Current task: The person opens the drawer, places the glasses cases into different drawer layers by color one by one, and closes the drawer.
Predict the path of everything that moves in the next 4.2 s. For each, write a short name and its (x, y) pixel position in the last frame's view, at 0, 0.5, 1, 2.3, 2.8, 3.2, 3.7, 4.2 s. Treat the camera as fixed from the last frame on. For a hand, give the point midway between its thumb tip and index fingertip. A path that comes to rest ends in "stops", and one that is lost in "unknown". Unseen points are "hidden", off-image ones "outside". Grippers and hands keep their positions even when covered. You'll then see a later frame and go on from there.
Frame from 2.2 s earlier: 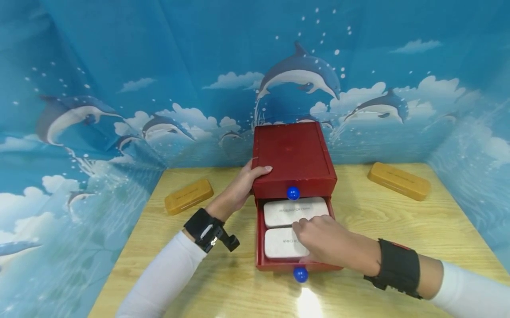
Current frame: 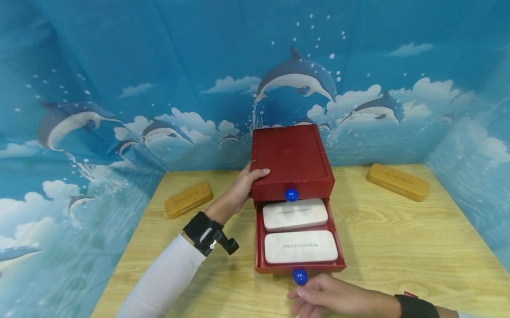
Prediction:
white glasses case: (300, 246) (300, 245) (299, 230) hidden hidden hidden hidden hidden
red drawer with blue knob: (298, 239) (298, 239) (297, 231) (292, 210) stops
right hand: (296, 294) (293, 282) (293, 265) (286, 220) (286, 215) (287, 232) (290, 229) (287, 227)

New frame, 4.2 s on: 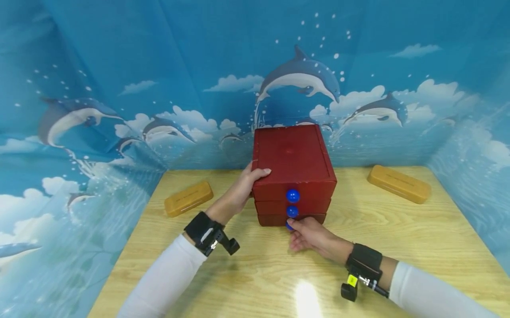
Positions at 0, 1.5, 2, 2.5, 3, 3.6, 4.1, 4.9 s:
red drawer with blue knob: (292, 220) (294, 242) (295, 248) stops
right hand: (288, 228) (296, 284) (298, 294) (302, 297) (320, 273) (354, 214) (375, 188) (395, 182)

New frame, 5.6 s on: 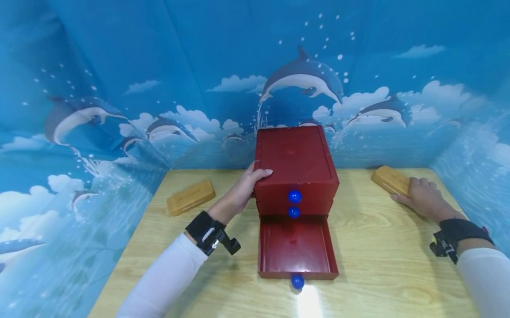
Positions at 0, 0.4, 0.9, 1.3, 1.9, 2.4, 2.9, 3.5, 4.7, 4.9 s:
yellow glasses case: (400, 185) (390, 192) (377, 204) (367, 217) (352, 228) (315, 236) (297, 236) (295, 236) (293, 226) (293, 226)
right hand: (402, 189) (392, 194) (379, 209) (371, 220) (357, 231) (318, 238) (298, 237) (293, 235) (295, 225) (296, 224)

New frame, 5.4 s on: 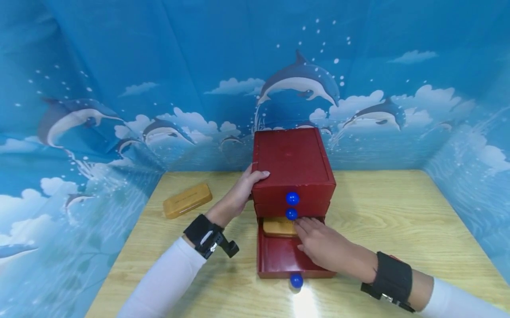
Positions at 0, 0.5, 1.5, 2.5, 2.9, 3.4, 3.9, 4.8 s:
yellow glasses case: (187, 201) (187, 201) (187, 201) (187, 201) (187, 201) (190, 199) (190, 200) (211, 213)
left hand: (265, 166) (265, 165) (265, 164) (228, 185) (204, 190) (195, 197) (194, 198) (215, 213)
right hand: (294, 237) (311, 195) (314, 172) stops

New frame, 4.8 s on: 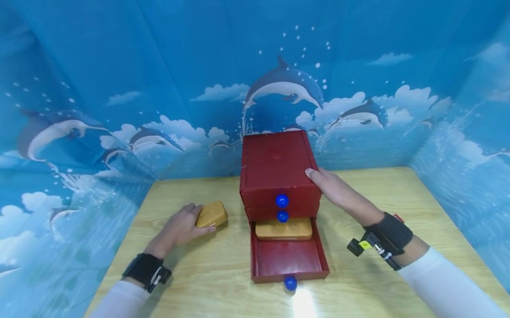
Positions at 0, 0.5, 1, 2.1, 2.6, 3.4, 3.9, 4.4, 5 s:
yellow glasses case: (201, 219) (219, 231) (243, 240) (287, 244) (286, 253) stops
left hand: (207, 219) (227, 231) (251, 241) (295, 245) (294, 256) (291, 259) (293, 251) (299, 283) (285, 298)

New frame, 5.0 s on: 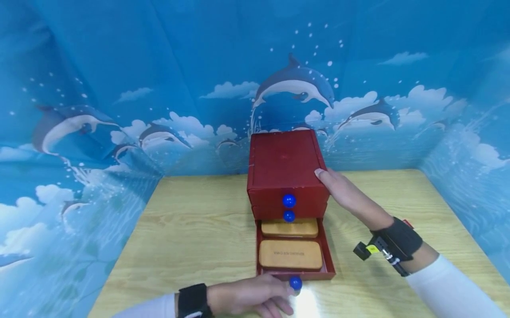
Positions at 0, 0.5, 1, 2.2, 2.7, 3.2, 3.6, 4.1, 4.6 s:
red drawer with blue knob: (294, 252) (294, 251) (295, 248) (293, 244) (294, 244) (293, 244) (294, 246) (292, 236) (290, 230)
yellow glasses case: (290, 254) (290, 254) (291, 248) (290, 239) (290, 239) (289, 239) (290, 243) (288, 228) (287, 223)
left hand: (291, 298) (296, 288) (301, 279) (300, 269) (300, 268) (299, 265) (299, 272) (296, 251) (292, 238)

